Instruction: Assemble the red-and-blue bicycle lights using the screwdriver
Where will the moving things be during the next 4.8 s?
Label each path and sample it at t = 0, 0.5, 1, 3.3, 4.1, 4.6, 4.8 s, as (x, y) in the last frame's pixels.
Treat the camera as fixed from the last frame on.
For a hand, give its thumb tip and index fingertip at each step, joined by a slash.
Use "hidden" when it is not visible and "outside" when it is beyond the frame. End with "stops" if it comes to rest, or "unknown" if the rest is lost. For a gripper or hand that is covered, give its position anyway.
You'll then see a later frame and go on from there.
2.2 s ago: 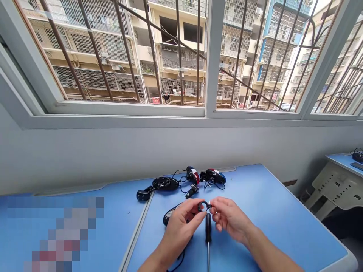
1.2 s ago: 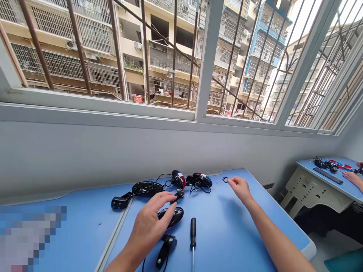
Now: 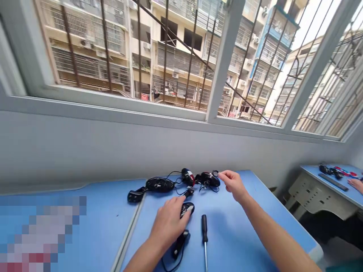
small black ring clamp: (216, 173) (240, 175) hidden hidden (240, 177) stops
black-handled screwdriver: (204, 236) (204, 236) (204, 236) (204, 236) (204, 236) (211, 235) (212, 232)
oval bicycle light with wired switch: (185, 210) (183, 209) (179, 211) hidden (179, 214) (181, 214) (183, 212)
left hand: (187, 209)/(187, 200) (187, 208)/(185, 204) (184, 210)/(180, 204) unknown
right hand: (217, 172)/(217, 179) (241, 176)/(242, 175) unknown

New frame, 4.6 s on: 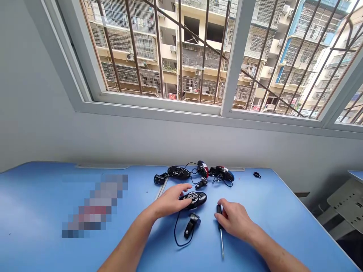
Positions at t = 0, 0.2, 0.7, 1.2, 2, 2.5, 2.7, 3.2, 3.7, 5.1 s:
black-handled screwdriver: (220, 225) (222, 223) (222, 222) (222, 222) (229, 196) (227, 197) (226, 197) (225, 198) (225, 198) (225, 195)
oval bicycle light with wired switch: (193, 200) (195, 199) (198, 199) (200, 200) (208, 214) stops
left hand: (190, 200)/(194, 189) (191, 199)/(198, 195) (189, 200)/(199, 199) (201, 209)/(202, 188) (205, 224)/(211, 211) (204, 224)/(212, 212) (204, 223)/(212, 212) (205, 223)/(213, 210) (206, 224)/(213, 215) (207, 224)/(214, 213)
right hand: (219, 214)/(217, 210) (222, 213)/(219, 208) (221, 213)/(219, 209) (222, 214)/(217, 207) (233, 196)/(233, 190) (231, 200)/(232, 184) (231, 199)/(231, 185) (229, 201)/(228, 187) (229, 202)/(228, 189) (226, 193)/(224, 184)

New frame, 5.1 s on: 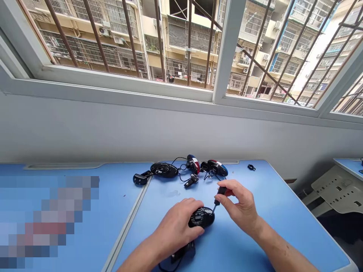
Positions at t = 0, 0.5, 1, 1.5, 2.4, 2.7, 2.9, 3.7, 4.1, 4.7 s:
black-handled screwdriver: (218, 199) (218, 204) (217, 203) (219, 202) (217, 204) stops
right hand: (219, 195)/(217, 186) (220, 201)/(215, 195) (219, 198)/(213, 191) (219, 198)/(218, 191) (219, 204)/(214, 197) (222, 204)/(212, 196) (215, 206)/(213, 196) (223, 204)/(215, 197) (222, 205)/(216, 198) (221, 207)/(215, 198)

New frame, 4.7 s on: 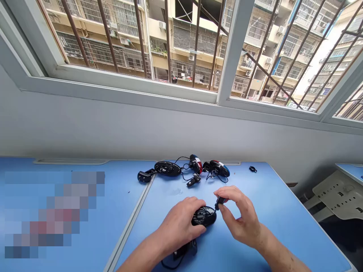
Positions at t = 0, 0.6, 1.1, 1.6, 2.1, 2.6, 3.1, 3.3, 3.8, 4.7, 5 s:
black-handled screwdriver: (219, 204) (219, 203) (219, 204) (218, 204) (219, 206) (220, 204) (219, 201) (219, 200) (218, 202) (228, 196) (227, 197)
left hand: (200, 229)/(207, 214) (200, 228)/(207, 214) (200, 229)/(206, 215) (200, 229)/(206, 215) (200, 229)/(206, 215) (202, 226)/(205, 213) (196, 217)/(203, 199) (190, 220)/(207, 204) (177, 229)/(212, 202) (190, 223)/(204, 191) (191, 226)/(202, 182)
right hand: (224, 206)/(218, 196) (223, 208)/(219, 196) (224, 208)/(218, 196) (224, 210)/(217, 196) (224, 208)/(217, 198) (227, 206)/(221, 194) (224, 202)/(223, 188) (223, 201)/(222, 187) (223, 203)/(222, 188) (233, 196)/(236, 182) (232, 199)/(233, 184)

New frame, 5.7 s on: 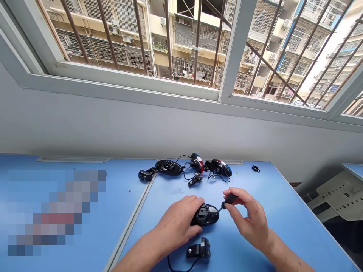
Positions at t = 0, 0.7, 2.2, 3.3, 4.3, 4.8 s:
right hand: (231, 204)/(230, 191) (229, 204)/(230, 191) (230, 205)/(225, 198) (233, 209)/(227, 203) (230, 207)/(228, 196) (229, 210)/(221, 199)

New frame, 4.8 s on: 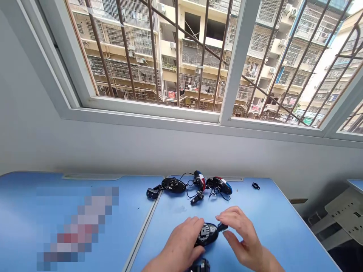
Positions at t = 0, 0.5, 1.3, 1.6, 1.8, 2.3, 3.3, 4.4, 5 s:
right hand: (227, 232)/(219, 221) (230, 227)/(223, 220) (226, 228)/(224, 218) (230, 225)/(228, 218) (229, 228)/(226, 218) (228, 230)/(225, 218) (227, 226)/(221, 217) (228, 227)/(223, 219) (228, 224)/(226, 218)

